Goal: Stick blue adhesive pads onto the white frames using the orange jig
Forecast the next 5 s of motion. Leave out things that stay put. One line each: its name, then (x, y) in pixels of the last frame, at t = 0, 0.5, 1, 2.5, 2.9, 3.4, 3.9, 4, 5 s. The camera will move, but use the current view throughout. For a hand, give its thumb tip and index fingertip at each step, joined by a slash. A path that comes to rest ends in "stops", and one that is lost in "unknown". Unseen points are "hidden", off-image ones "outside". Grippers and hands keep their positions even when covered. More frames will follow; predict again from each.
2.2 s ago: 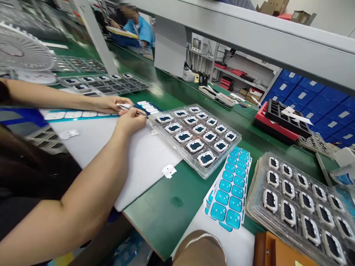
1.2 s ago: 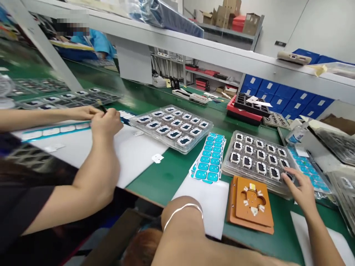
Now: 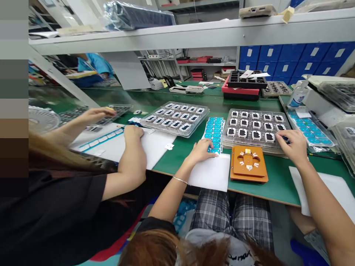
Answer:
white watch frame: (270, 137) (270, 137) (272, 137) (256, 150) (256, 154) (255, 155) (247, 158) (248, 158) (259, 151)
blue adhesive pad: (215, 151) (215, 151) (216, 151) (249, 161) (248, 162) (247, 158) (247, 158) (248, 158) (259, 150)
left hand: (216, 157)/(212, 150) (215, 157)/(211, 150) (214, 155)/(213, 153) (248, 166)/(248, 163) (247, 164)/(249, 164) (248, 164)/(246, 156) (248, 168)/(245, 152) (249, 168)/(246, 152) (250, 166)/(255, 147)
right hand: (278, 135)/(276, 137) (269, 143)/(267, 141) (269, 142)/(270, 139) (258, 154)/(255, 154) (258, 157)/(256, 153) (258, 160)/(258, 157) (252, 163)/(251, 159) (252, 163)/(251, 159) (259, 158)/(263, 147)

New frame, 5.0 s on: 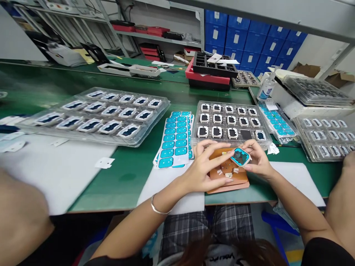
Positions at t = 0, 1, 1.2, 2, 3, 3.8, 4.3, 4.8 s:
white watch frame: (240, 157) (237, 157) (236, 159) (231, 163) (233, 170) stops
blue adhesive pad: (240, 157) (236, 157) (236, 159) (232, 163) (235, 170) stops
left hand: (232, 178)/(237, 155) (228, 170)/(232, 156) (228, 169)/(231, 156) (234, 179)/(231, 156) (236, 182)/(235, 163) (235, 179)/(232, 165) (233, 178)/(235, 166) (235, 179)/(236, 164)
right hand: (242, 167)/(243, 151) (243, 161)/(234, 151) (244, 162)/(233, 153) (237, 160)/(228, 155) (234, 164)/(229, 160) (233, 165)/(228, 160) (232, 166)/(228, 161) (230, 172)/(230, 160)

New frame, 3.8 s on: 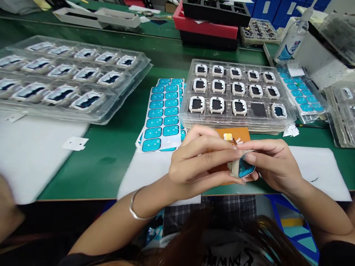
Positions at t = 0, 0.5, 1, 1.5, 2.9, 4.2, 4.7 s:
white watch frame: (243, 164) (243, 165) (243, 163) (241, 153) (239, 175) (237, 178) (240, 178)
blue adhesive pad: (246, 166) (247, 166) (247, 163) (242, 153) hidden (241, 179) (243, 178)
left hand: (244, 179)/(242, 158) (242, 178)/(246, 161) (244, 180)/(249, 158) (241, 170)/(241, 141) (247, 186)/(249, 166) (235, 173)/(235, 172) (234, 172)/(234, 175)
right hand: (242, 157)/(234, 148) (241, 160)/(234, 150) (238, 169)/(239, 149) (251, 152)/(230, 139) (244, 172)/(228, 141) (241, 161)/(231, 146) (241, 162)/(231, 148)

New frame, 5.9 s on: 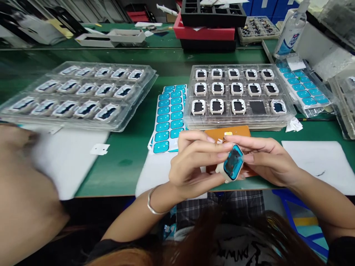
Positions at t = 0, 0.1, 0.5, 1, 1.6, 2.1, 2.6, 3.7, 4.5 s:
white watch frame: (232, 163) (233, 163) (237, 170) (232, 157) (232, 149) (233, 148) (232, 147) (239, 159) (242, 161)
blue adhesive pad: (234, 163) (234, 163) (240, 170) (233, 156) (232, 149) (233, 148) (231, 146) (241, 159) (244, 162)
left hand: (234, 165)/(229, 160) (235, 167)/(231, 160) (236, 170)/(236, 169) (239, 173)/(231, 153) (236, 167)/(220, 152) (236, 167)/(234, 130) (234, 167)/(231, 136) (241, 179)/(237, 150) (242, 180)/(245, 150)
right hand: (239, 159)/(224, 139) (238, 157)/(224, 139) (242, 153)/(231, 146) (250, 158)/(240, 138) (246, 158)/(240, 134) (246, 159)/(242, 136) (242, 158)/(241, 142) (242, 153)/(248, 152) (242, 154)/(255, 155)

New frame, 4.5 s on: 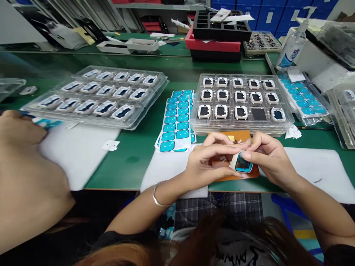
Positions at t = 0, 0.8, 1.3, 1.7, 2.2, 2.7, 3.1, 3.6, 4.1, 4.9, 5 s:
white watch frame: (242, 163) (242, 162) (265, 109) (260, 111) (259, 112) (262, 113) stops
white watch frame: (272, 98) (272, 98) (272, 98) (272, 98) (272, 98) (272, 98) (271, 98) (275, 100) (252, 130) (247, 140) (249, 141)
blue adhesive pad: (244, 163) (244, 162) (265, 108) (261, 111) stops
blue adhesive pad: (183, 134) (183, 134) (183, 134) (183, 134) (183, 134) (183, 134) (183, 134) (183, 134) (186, 136) (232, 154) (232, 155)
left hand: (242, 179)/(245, 150) (241, 178)/(244, 150) (187, 112)/(189, 111) (191, 139)/(183, 130) (189, 135)/(175, 130) (190, 137)/(177, 132) (192, 136)/(177, 131) (192, 137)/(176, 134) (185, 136)/(184, 131) (230, 155)/(236, 154) (235, 164)/(236, 156)
right hand: (242, 154)/(254, 156) (244, 153)/(253, 154) (266, 112)/(264, 107) (262, 103)/(259, 103) (265, 115)/(256, 111) (275, 105)/(271, 100) (277, 104)/(275, 97) (284, 98)/(283, 94) (258, 120)/(256, 117) (249, 150)/(247, 142) (251, 149)/(248, 140)

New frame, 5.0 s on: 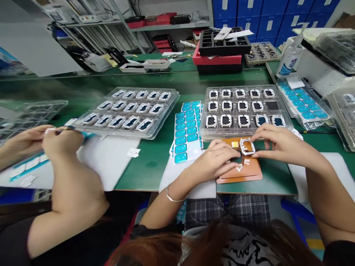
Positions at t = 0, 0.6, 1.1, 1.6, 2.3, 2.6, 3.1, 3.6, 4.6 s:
white watch frame: (247, 147) (244, 151) (236, 155) (236, 155) (232, 160) (232, 167) (227, 166) (223, 161) (225, 163)
blue adhesive pad: (236, 159) (235, 157) (236, 156) (236, 157) (235, 158) (234, 164) (231, 163) (228, 159) (229, 162)
left hand: (239, 166)/(240, 159) (240, 168)/(235, 152) (239, 167)/(234, 147) (241, 165)/(240, 147) (236, 166)/(235, 153) (236, 174)/(231, 166) (244, 184)/(237, 152) (237, 170)/(225, 154) (234, 168)/(223, 169)
right hand: (253, 153)/(250, 145) (249, 156)/(246, 153) (243, 160)/(241, 158) (241, 162)/(241, 156) (245, 166)/(236, 146) (248, 172)/(232, 154) (238, 156)/(240, 150) (236, 161)/(224, 143) (236, 162)/(229, 143)

